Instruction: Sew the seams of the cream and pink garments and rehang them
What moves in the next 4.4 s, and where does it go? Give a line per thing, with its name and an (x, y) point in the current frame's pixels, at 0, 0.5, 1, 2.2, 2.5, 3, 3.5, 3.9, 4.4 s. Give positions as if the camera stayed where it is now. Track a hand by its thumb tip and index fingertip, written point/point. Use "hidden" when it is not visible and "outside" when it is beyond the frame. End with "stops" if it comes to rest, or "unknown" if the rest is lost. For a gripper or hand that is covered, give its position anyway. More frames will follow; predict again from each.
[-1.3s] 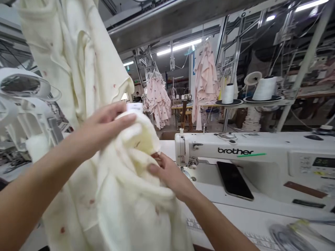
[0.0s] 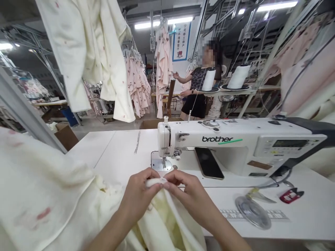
cream garment with pink print: (160, 223) (167, 217) (165, 208) (161, 193) (161, 195) (165, 203) (166, 201) (166, 196) (166, 200)
left hand: (161, 182)/(162, 182) (157, 188)/(165, 188) (164, 175)/(167, 172) (170, 169)/(165, 169) (166, 170)/(164, 171) (163, 164)/(164, 166) (162, 163)/(163, 164) stops
right hand: (164, 181)/(163, 186) (161, 187)/(160, 189) (170, 177)/(164, 181) (169, 171)/(170, 175) (167, 168)/(171, 174) (171, 165)/(171, 168) (171, 164)/(172, 167) stops

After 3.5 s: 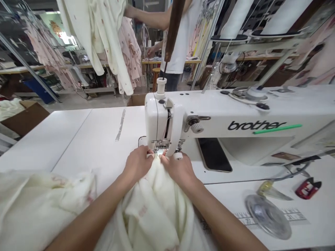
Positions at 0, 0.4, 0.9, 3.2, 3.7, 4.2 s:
cream garment with pink print: (156, 209) (157, 202) (156, 205) hidden hidden hidden

